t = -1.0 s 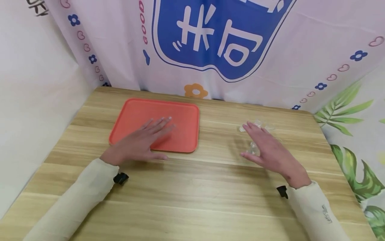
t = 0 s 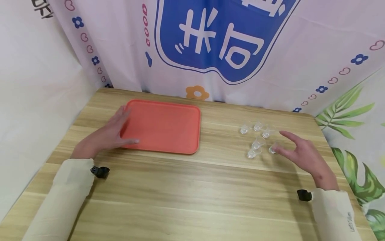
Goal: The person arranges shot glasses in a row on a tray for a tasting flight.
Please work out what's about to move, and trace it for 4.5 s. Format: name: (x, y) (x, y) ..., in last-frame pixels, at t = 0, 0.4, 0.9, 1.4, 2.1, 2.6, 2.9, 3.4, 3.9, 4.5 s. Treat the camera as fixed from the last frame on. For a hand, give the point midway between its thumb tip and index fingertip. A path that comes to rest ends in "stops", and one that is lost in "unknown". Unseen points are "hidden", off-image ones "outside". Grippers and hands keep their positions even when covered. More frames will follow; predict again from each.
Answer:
clear shot glass: (274, 148) (274, 148) (274, 148) (276, 148) (276, 148) (278, 146) (279, 140) (266, 128) (235, 123) (207, 129)
left hand: (130, 124) (125, 125) (122, 129) stops
right hand: (271, 140) (273, 146) (271, 148) (270, 148) (270, 148) (272, 146) (275, 140) (260, 128) (229, 124) (200, 131)

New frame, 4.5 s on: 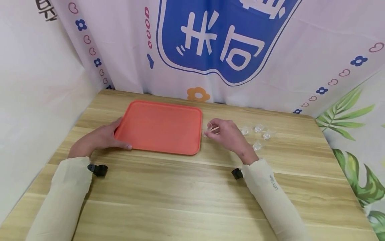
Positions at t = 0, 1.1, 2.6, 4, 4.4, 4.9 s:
clear shot glass: (208, 130) (160, 122) (133, 113) stops
right hand: (201, 132) (154, 125) (127, 115) (132, 118) (140, 122) (153, 125)

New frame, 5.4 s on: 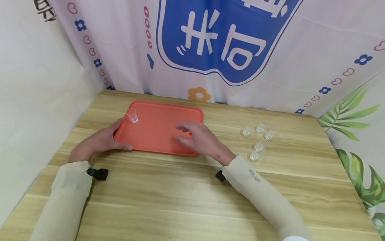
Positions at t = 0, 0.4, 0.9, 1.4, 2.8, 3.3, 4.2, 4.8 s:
right hand: (170, 134) (194, 139) (238, 134) (250, 138) (254, 141) (256, 142) (256, 147) (256, 148)

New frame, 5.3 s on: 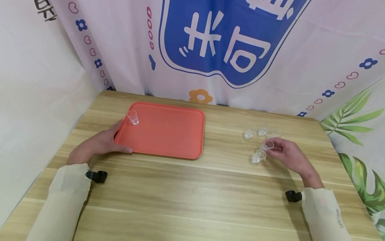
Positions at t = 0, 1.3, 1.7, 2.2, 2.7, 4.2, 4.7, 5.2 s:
clear shot glass: (266, 145) (248, 135) (231, 134) (213, 134) (194, 127) (147, 117) stops
right hand: (259, 148) (240, 136) (224, 136) (205, 136) (185, 130) (140, 119) (138, 117) (137, 120)

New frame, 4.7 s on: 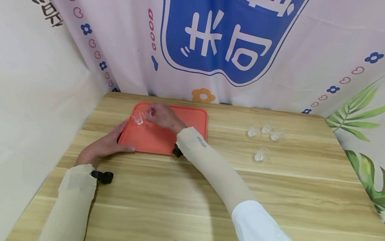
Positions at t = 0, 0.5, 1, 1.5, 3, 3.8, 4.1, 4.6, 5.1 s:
right hand: (141, 117) (141, 120) (141, 119) (141, 119) (169, 118) (198, 123) (216, 123) (235, 131) (249, 141)

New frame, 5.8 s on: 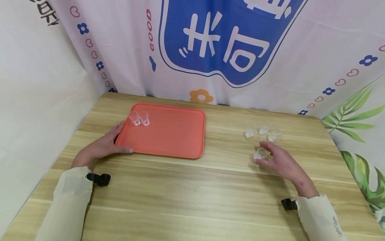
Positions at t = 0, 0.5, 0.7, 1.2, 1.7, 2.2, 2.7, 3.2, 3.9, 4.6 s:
clear shot glass: (259, 155) (260, 155) (260, 155) (260, 155) (260, 155) (260, 154) (259, 152) (248, 149) (228, 145) (205, 138)
right hand: (251, 151) (251, 154) (250, 155) (250, 156) (250, 157) (251, 157) (249, 156) (239, 153) (219, 149) (197, 143)

